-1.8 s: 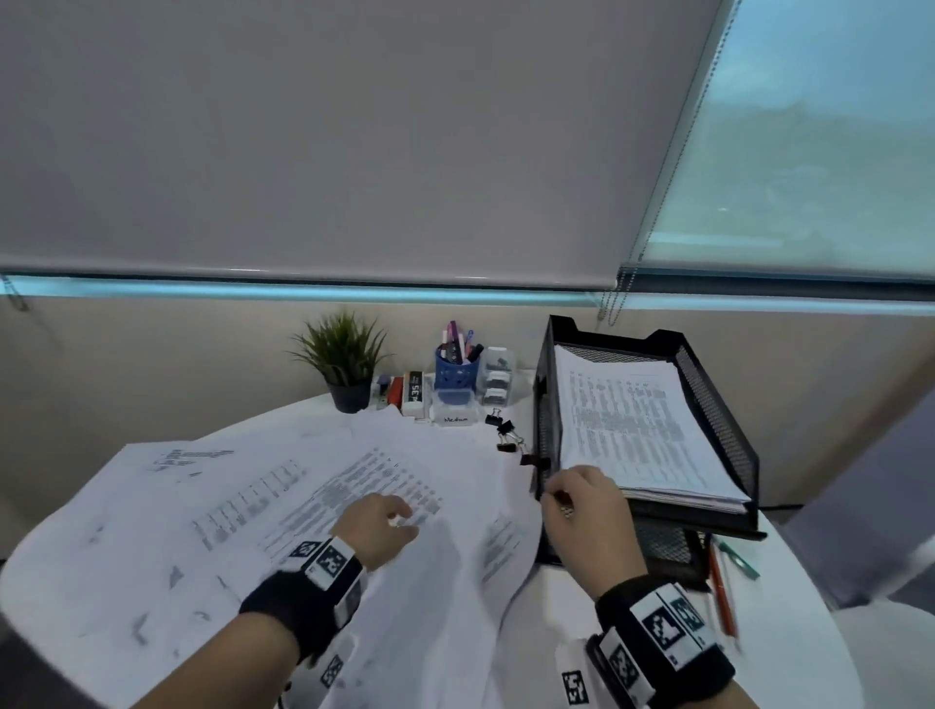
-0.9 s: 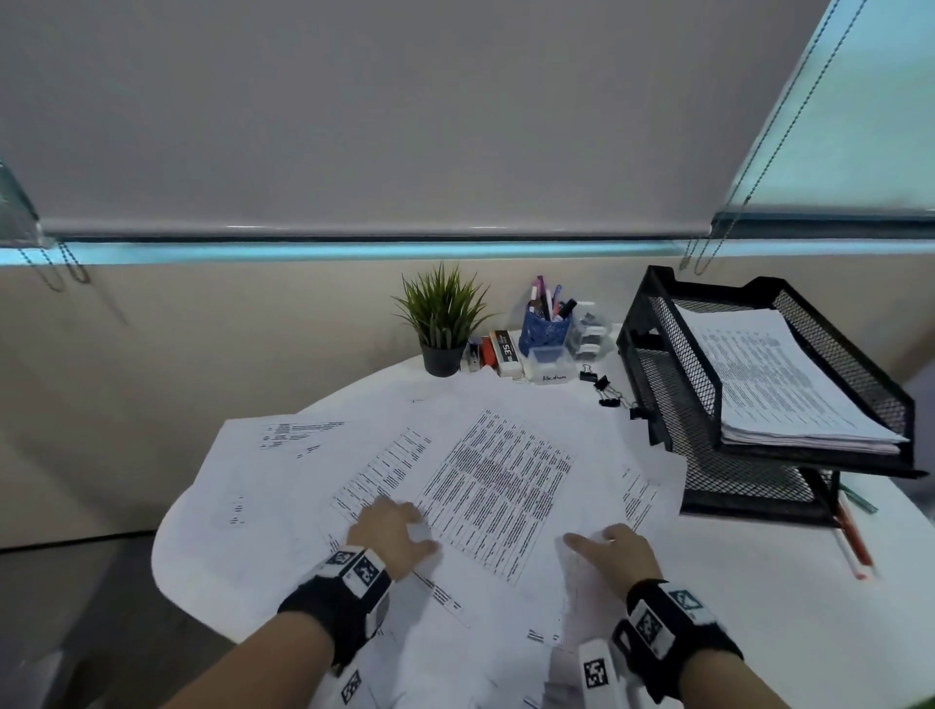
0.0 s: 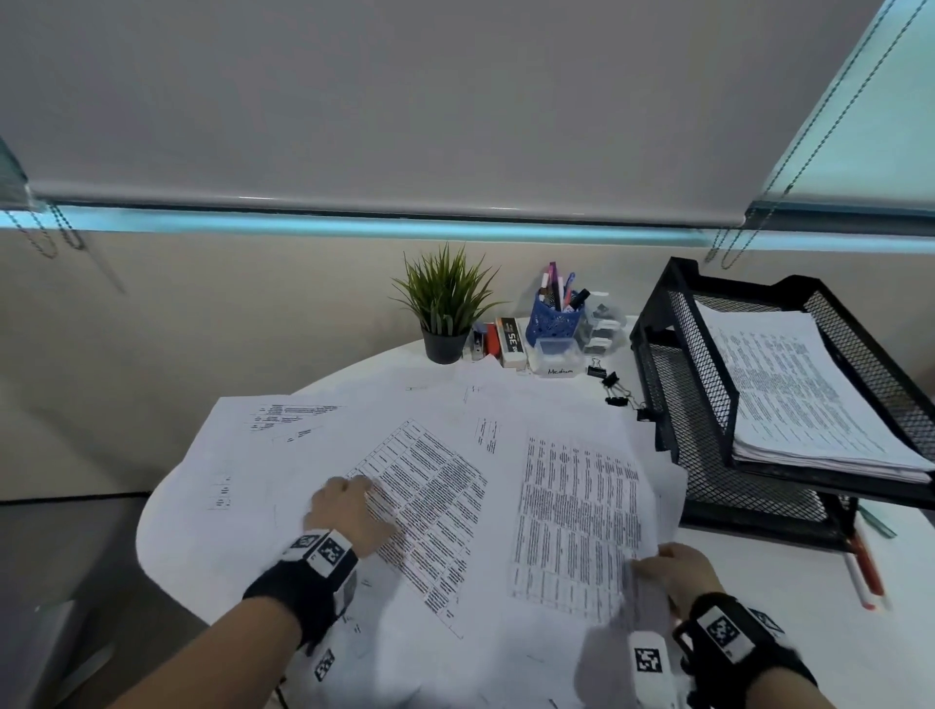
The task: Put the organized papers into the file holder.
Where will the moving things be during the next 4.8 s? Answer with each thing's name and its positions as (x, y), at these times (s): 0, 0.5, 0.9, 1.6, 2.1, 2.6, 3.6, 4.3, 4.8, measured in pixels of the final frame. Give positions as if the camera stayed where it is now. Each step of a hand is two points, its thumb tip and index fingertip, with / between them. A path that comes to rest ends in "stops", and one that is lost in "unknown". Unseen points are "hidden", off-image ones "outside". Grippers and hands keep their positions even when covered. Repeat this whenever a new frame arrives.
stack of printed papers: (573, 529) (579, 559) (501, 562) (531, 552) (515, 549) (499, 547) (460, 552) (438, 563) (488, 552)
left hand: (399, 523)/(372, 483) (369, 513)/(301, 480) (320, 503)/(281, 477) (338, 507)/(349, 510) (399, 511)/(368, 496) (354, 514)/(354, 516) (348, 510)/(330, 513) (347, 529)/(300, 508) (366, 515)/(335, 528)
right hand: (636, 575)/(645, 576) (641, 542)/(651, 541) (569, 525)/(586, 521) (628, 535)/(647, 542) (593, 549)/(607, 511) (592, 547)/(589, 522) (538, 526)/(566, 499) (504, 541)/(507, 527) (576, 525)/(586, 522)

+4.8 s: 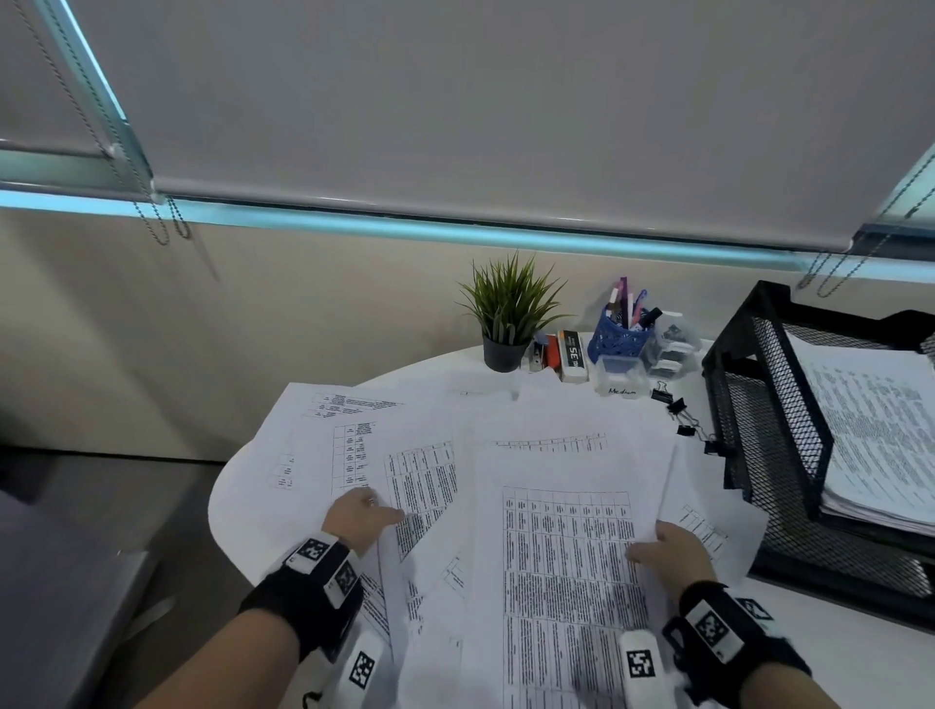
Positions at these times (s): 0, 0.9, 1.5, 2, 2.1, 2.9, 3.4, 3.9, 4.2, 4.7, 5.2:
stack of printed papers: (533, 570) (511, 552) (520, 541) (530, 518) (526, 524) (505, 549) (523, 537) (506, 536) (514, 539) (501, 534) (505, 525)
printed sheet with table: hidden hidden hidden hidden hidden (615, 492) (620, 483) (640, 434) (683, 361) (537, 492) hidden
left hand: (414, 514)/(384, 522) (435, 487)/(388, 482) (443, 522)/(425, 499) (463, 495)/(430, 471) (468, 496)/(430, 475) (431, 522)/(407, 509) (446, 528)/(436, 507) (421, 518)/(406, 501) (436, 511)/(421, 500) (442, 454)/(414, 479) (446, 503)/(395, 492)
right hand: (629, 557)/(639, 555) (583, 549)/(588, 541) (593, 549)/(590, 519) (610, 528)/(606, 505) (598, 530)/(598, 503) (629, 521)/(658, 501) (647, 536)/(632, 531) (721, 450)/(702, 447) (794, 330)/(762, 325) (616, 463)/(600, 457) (619, 527)/(614, 499)

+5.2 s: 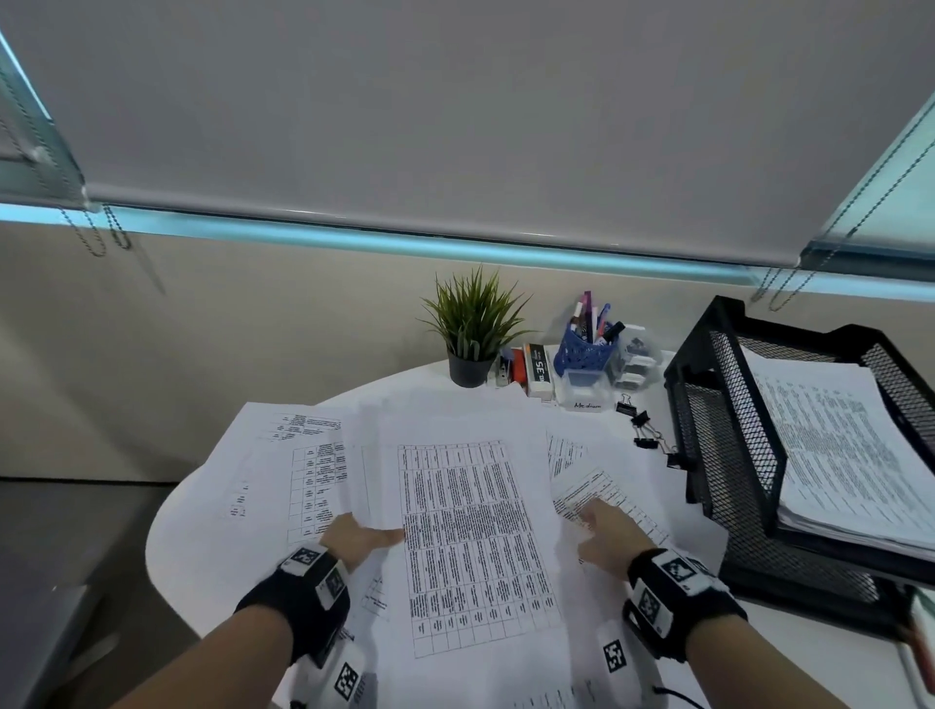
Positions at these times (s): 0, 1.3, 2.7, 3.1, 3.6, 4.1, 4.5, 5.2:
stack of printed papers: (470, 548) (484, 554) (485, 569) (495, 570) (493, 526) (564, 314) (540, 387) (556, 363)
left hand: (408, 529)/(357, 518) (403, 535)/(348, 529) (419, 506)/(368, 528) (445, 530)/(396, 531) (461, 527)/(410, 495) (504, 358)/(478, 331) (497, 385)/(464, 357) (501, 370)/(478, 348)
right hand: (585, 547)/(581, 517) (658, 493)/(647, 494) (626, 591)/(632, 602) (560, 539)/(577, 525) (564, 533)/(556, 508) (626, 379)/(646, 364) (591, 404)/(621, 368) (601, 384)/(635, 354)

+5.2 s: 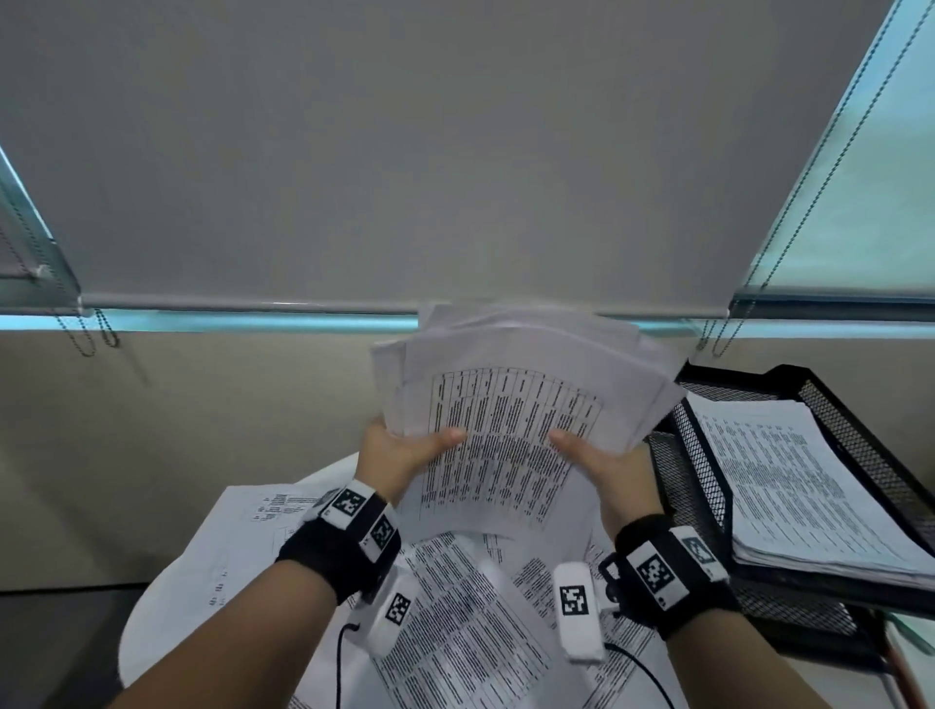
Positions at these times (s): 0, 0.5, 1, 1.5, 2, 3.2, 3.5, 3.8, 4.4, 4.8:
stack of printed papers: (508, 424) (508, 457) (508, 467) (507, 466) (504, 462) (510, 463) (519, 486) (514, 527) (599, 552) (721, 624)
left hand: (461, 434)/(437, 416) (464, 446)/(446, 427) (471, 447)/(440, 434) (481, 456)/(462, 440) (469, 443)/(455, 428) (471, 482)/(458, 470) (465, 520)/(452, 494) (451, 572)/(450, 533) (542, 572)/(544, 548) (678, 675)/(684, 646)
right hand: (549, 439)/(578, 410) (559, 430)/(581, 399) (581, 404)/(587, 383) (614, 373)/(615, 403) (551, 450)/(571, 412) (541, 485)/(569, 482) (558, 488)/(576, 469) (559, 535)/(576, 514) (673, 631)/(666, 613) (828, 658)/(820, 639)

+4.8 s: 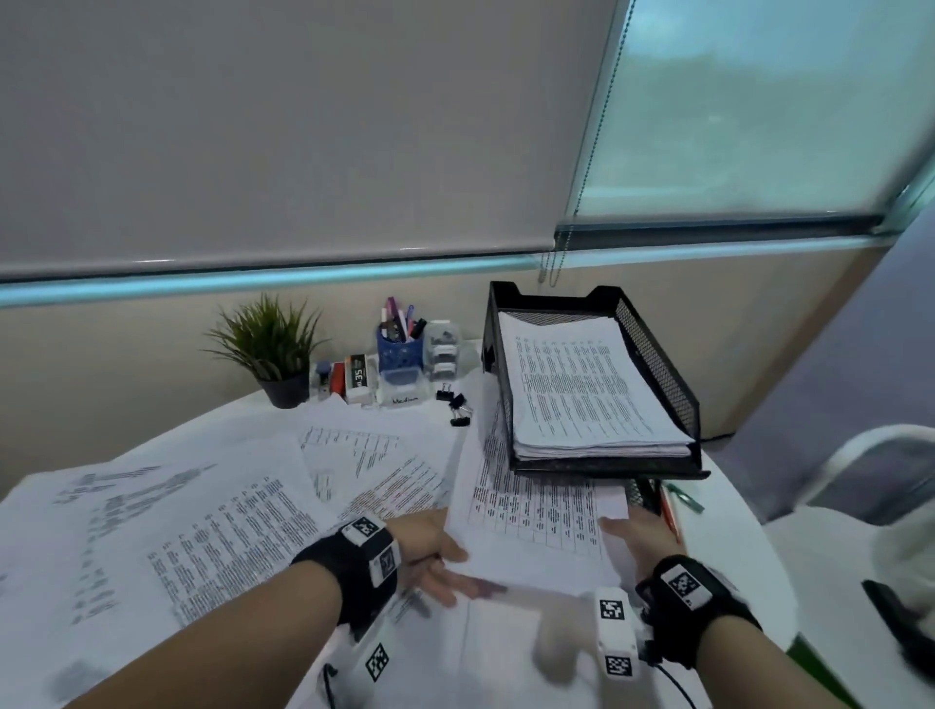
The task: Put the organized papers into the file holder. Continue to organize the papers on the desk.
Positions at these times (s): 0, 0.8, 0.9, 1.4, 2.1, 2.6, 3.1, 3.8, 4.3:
stack of printed papers: (533, 519) (577, 506) (577, 507) (579, 508) (572, 506) (589, 504) (571, 503) stops
second stack of printed papers: (234, 553) (234, 553) (234, 553) (234, 553) (234, 553) (234, 553) (288, 574) (312, 600) (331, 575)
printed sheet with list rows: hidden hidden hidden hidden hidden hidden (128, 521) (128, 521) (147, 511)
left hand: (467, 565)/(483, 541) (537, 521)/(517, 499) (533, 517)/(515, 498) (518, 488)/(504, 498) (514, 502)/(514, 505) (427, 506)/(431, 513) (252, 579)/(231, 531) (258, 574)/(256, 518) (192, 548)/(193, 525)
right hand: (603, 527)/(605, 514) (663, 516)/(658, 510) (666, 515)/(660, 506) (659, 516)/(661, 513) (654, 523)/(655, 521) (534, 530)/(534, 527) (383, 553)/(407, 526) (320, 576)/(384, 517) (368, 540)/(391, 534)

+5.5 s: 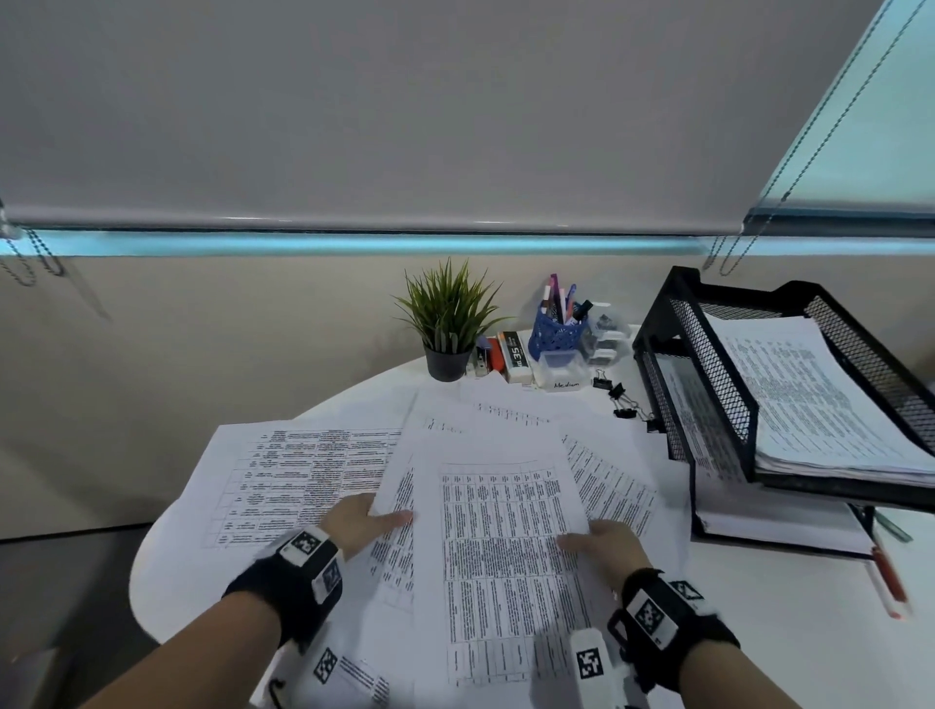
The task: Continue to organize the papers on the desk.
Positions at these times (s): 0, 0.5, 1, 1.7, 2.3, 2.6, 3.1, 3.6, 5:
second stack of printed papers: (508, 563) (466, 573) (456, 574) (476, 562) (440, 559) (515, 540) (504, 539) (539, 526) (538, 522)
small bunch of printed sheets: (611, 490) (589, 523) (584, 520) (667, 398) (542, 489) hidden hidden hidden hidden
printed sheet with list rows: (299, 482) (299, 482) (299, 482) (299, 482) (299, 482) (299, 482) (299, 482) (328, 483) (418, 482)
left hand: (417, 517)/(407, 517) (391, 541)/(374, 515) (376, 538)/(364, 537) (393, 505)/(371, 519) (393, 504)/(381, 511) (415, 517)/(409, 533) (432, 513)/(428, 512) (401, 562)/(385, 483) (423, 452)/(415, 462)
right hand: (555, 540)/(560, 544) (590, 556)/(653, 542) (635, 552)/(637, 544) (758, 400)/(736, 385) (617, 489)/(612, 476) (585, 536)/(601, 515) (564, 544)/(574, 541) (589, 541)/(610, 546) (599, 540)/(600, 537)

